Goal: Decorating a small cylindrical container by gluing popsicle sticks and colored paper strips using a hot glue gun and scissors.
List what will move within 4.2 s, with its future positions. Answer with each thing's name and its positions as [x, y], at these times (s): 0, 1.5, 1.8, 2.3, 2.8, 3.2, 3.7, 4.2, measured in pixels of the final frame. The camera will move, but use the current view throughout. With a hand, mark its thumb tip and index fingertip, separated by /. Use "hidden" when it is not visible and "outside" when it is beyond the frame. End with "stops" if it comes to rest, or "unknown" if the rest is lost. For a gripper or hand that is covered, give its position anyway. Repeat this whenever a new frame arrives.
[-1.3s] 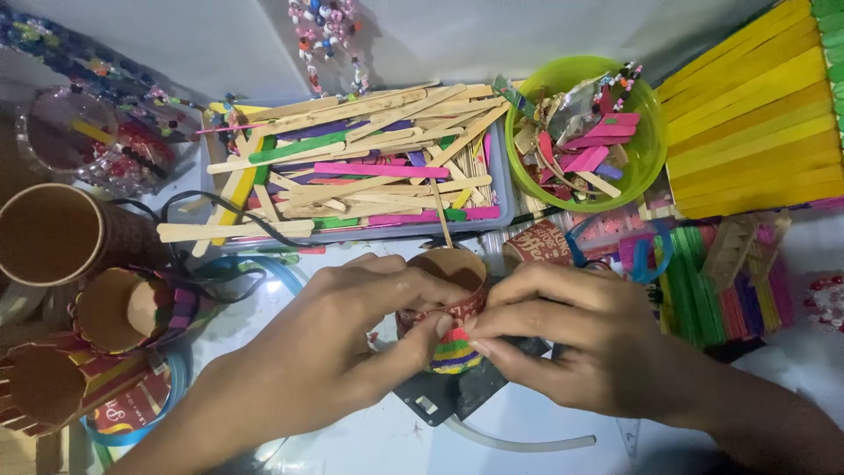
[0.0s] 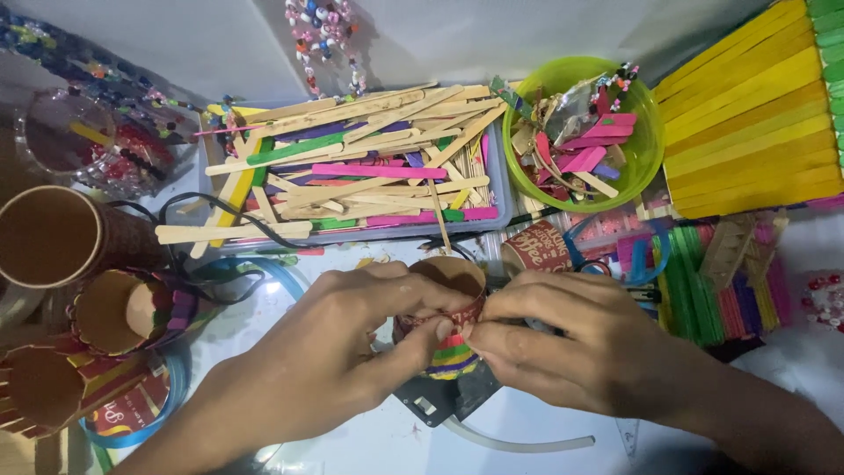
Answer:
paper cup decorated with colored stripes: [446, 317] [455, 299] [451, 296] [457, 314] [460, 315] [454, 305] [451, 283] [458, 269]
left hand: [431, 330]/[474, 307] [435, 357]/[465, 303] [435, 349]/[467, 291] [436, 364]/[483, 301] [433, 361]/[487, 294] [430, 354]/[481, 285] [439, 344]/[462, 287] [450, 334]/[460, 289]
right hand: [482, 356]/[473, 342] [480, 341]/[484, 282] [489, 308]/[499, 288] [488, 315]/[489, 278] [485, 337]/[500, 285] [486, 320]/[488, 274] [473, 336]/[484, 252] [465, 331]/[493, 237]

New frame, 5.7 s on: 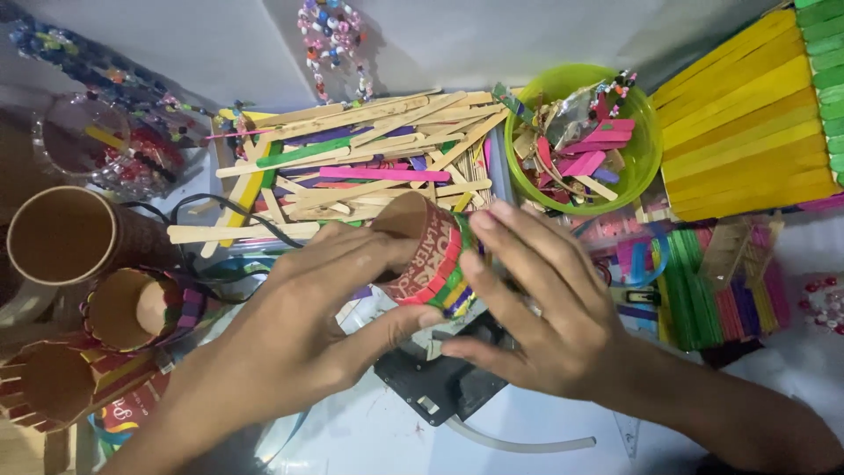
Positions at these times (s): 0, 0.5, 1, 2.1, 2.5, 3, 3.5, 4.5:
paper cup decorated with colored stripes: [429, 257] [437, 255] [451, 250] [452, 245] [476, 274] [469, 269] [477, 263] [461, 266]
left hand: [434, 323]/[430, 264] [423, 319]/[426, 257] [431, 305]/[454, 214] [450, 306]/[447, 237] [464, 341]/[451, 296] [450, 317]/[431, 310] [459, 329]/[447, 205] [462, 331]/[463, 234]
right hand: [437, 354]/[465, 258] [448, 367]/[438, 316] [466, 304]/[478, 277] [497, 346]/[514, 304] [476, 359]/[504, 226] [465, 344]/[495, 226] [499, 335]/[541, 224] [482, 304]/[510, 264]

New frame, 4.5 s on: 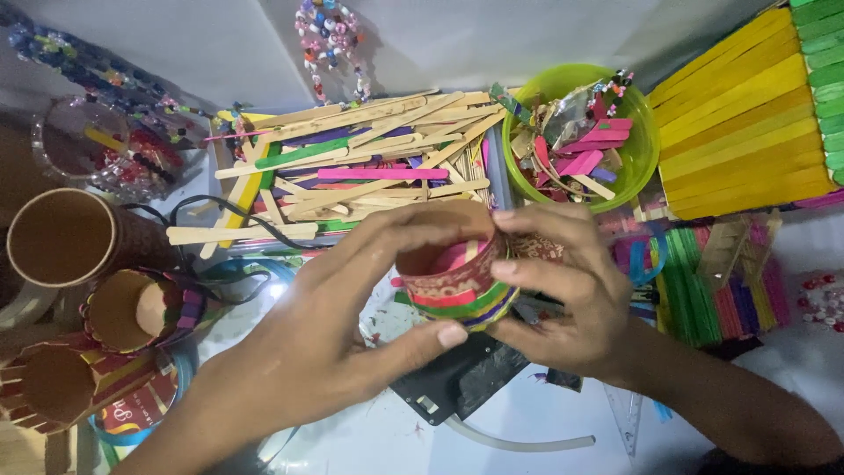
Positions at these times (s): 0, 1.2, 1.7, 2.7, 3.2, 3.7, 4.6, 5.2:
paper cup decorated with colored stripes: [456, 267] [296, 317] [281, 301] stops
red popsicle stick: hidden [415, 295] [395, 340] [455, 323] [360, 311] [329, 300] [391, 298] [440, 267]
green popsicle stick piece: [402, 298] [423, 307] [421, 339] [448, 314] [429, 321] hidden hidden hidden
black hot glue gun: [442, 372] [442, 372] [442, 372] [442, 372] [425, 384] [428, 335] [448, 323] [448, 323]
black scissors with red-lined handles: hidden [583, 293] [583, 293] [583, 293] [583, 293] [583, 293] [547, 292] [636, 367]
left hand: [459, 332]/[460, 236] [300, 365]/[289, 314] [419, 354]/[396, 313] [444, 365]/[448, 349] [366, 320]/[365, 318] [350, 310]/[357, 303] [382, 317]/[406, 309] [424, 284]/[462, 259]
right hand: [480, 305]/[507, 265] [464, 281]/[459, 291] [436, 322]/[432, 318] [461, 337]/[466, 279] [453, 371]/[411, 342] [459, 338]/[449, 315] [594, 299]/[562, 277] [720, 414]/[643, 332]

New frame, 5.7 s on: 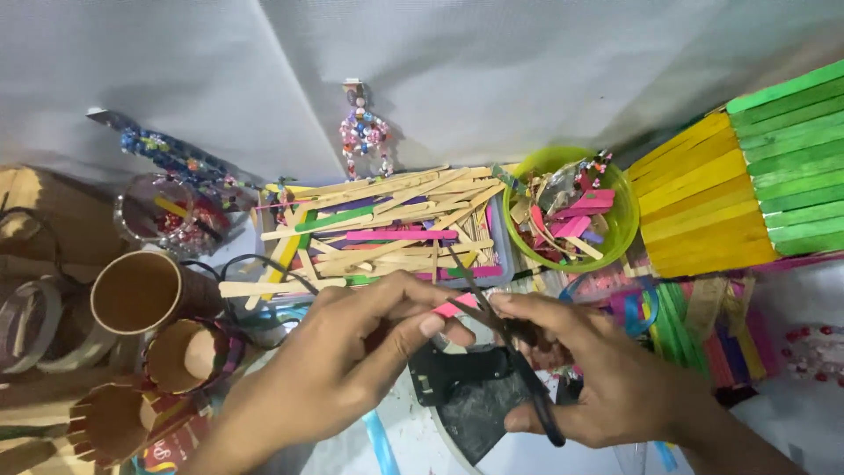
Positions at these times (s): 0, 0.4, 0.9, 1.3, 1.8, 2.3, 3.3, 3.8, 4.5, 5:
red popsicle stick: [448, 309] [470, 318] [445, 288] [484, 327] [359, 271] [450, 294] [417, 321] [417, 317] [422, 313] [421, 310]
black scissors with red-lined handles: [508, 343] [506, 347] [540, 362] [451, 305] [374, 290] [416, 289] [493, 334] [483, 334] stops
cut red printed paper cup ring: [546, 350] [549, 376] [574, 411] [570, 391] [561, 383] [443, 239] [475, 214] stops
left hand: [437, 323]/[453, 310] [464, 328]/[478, 333] [438, 296]/[437, 309] [475, 325]/[488, 330] [348, 280]/[368, 276] [437, 302]/[451, 296] [434, 320]/[447, 336] [436, 313]/[448, 326] [438, 308]/[449, 328] [437, 303]/[446, 326]
right hand: [517, 416]/[500, 296] [512, 422]/[500, 306] [520, 400]/[539, 323] [534, 390]/[520, 320] [571, 417]/[545, 375] [496, 348]/[506, 323] [521, 429]/[498, 294] [508, 422]/[484, 288] [497, 414]/[485, 302] [493, 411]/[486, 308]

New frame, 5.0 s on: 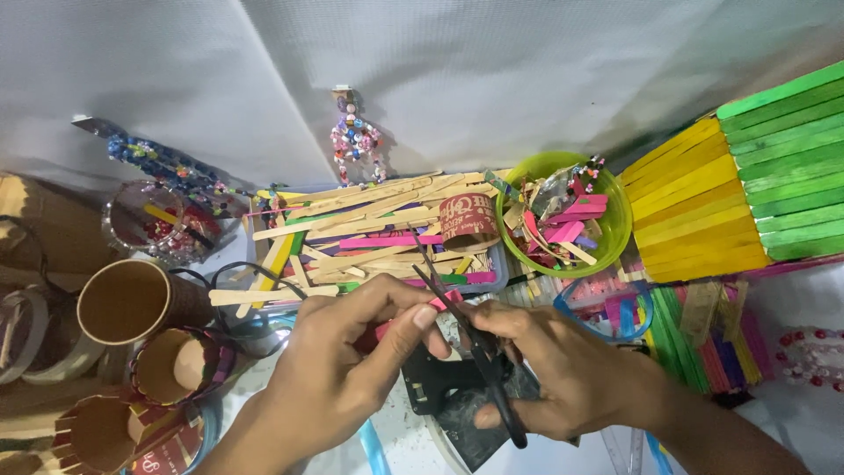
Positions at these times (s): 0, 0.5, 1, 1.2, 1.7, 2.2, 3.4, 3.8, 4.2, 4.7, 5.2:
red popsicle stick: [413, 318] [413, 317] [412, 316] [412, 315] [412, 315] [416, 325] [414, 333] stops
left hand: [429, 311]/[438, 334] [429, 311]/[439, 337] [429, 312]/[435, 334] [427, 312]/[434, 334] [427, 310]/[434, 336] [436, 319]/[440, 349] [441, 326]/[438, 355] [440, 329]/[434, 361] [440, 329]/[437, 359] [441, 331]/[435, 360] [441, 333]/[446, 352]
right hand: [488, 419]/[481, 315] [482, 415]/[477, 316] [484, 412]/[478, 316] [483, 411]/[477, 315] [482, 405]/[475, 310] [481, 429]/[472, 293] [485, 437]/[484, 306] [478, 433]/[476, 310] [478, 434]/[480, 309] [480, 428]/[479, 312] [479, 420]/[470, 320]

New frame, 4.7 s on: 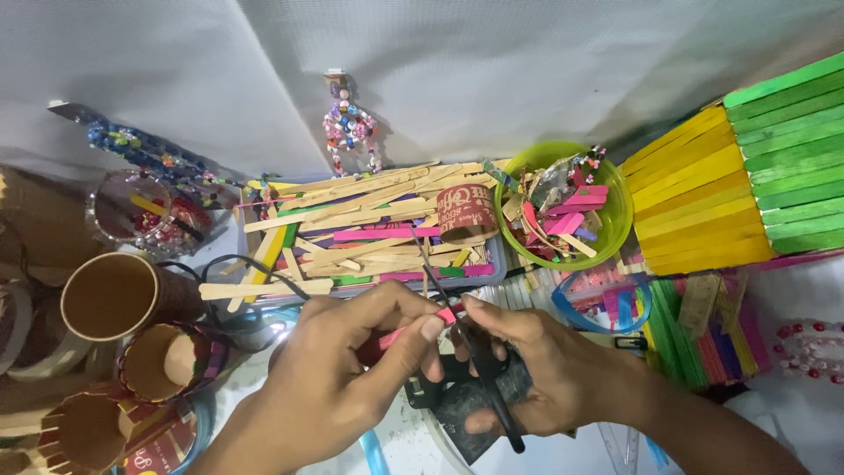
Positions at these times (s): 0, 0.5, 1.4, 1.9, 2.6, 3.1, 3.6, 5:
paper cup decorated with colored stripes: hidden hidden [284, 361] [284, 361] [284, 361] [284, 361] hidden [314, 350]
red popsicle stick: [411, 331] [409, 334] [377, 368] [374, 372] hidden hidden [343, 380] [356, 375]
black scissors with red-lined handles: [471, 343] [471, 340] [507, 376] [557, 334] [541, 317] [548, 320] stops
small red stick snippet: hidden hidden hidden [451, 348] [464, 360] [475, 366] [511, 280] hidden
left hand: [438, 325]/[432, 355] [438, 328]/[444, 347] [462, 368]/[440, 374] [452, 359]/[444, 372] [453, 367]/[454, 376] [455, 378]/[464, 377] [401, 351]/[392, 357] [322, 370]/[316, 356]
right hand: [478, 422]/[477, 305] [476, 414]/[468, 314] [613, 467]/[491, 351] [576, 413]/[558, 329] [544, 367]/[528, 327] [479, 374]/[480, 359] [516, 294]/[512, 268] [468, 391]/[425, 363]

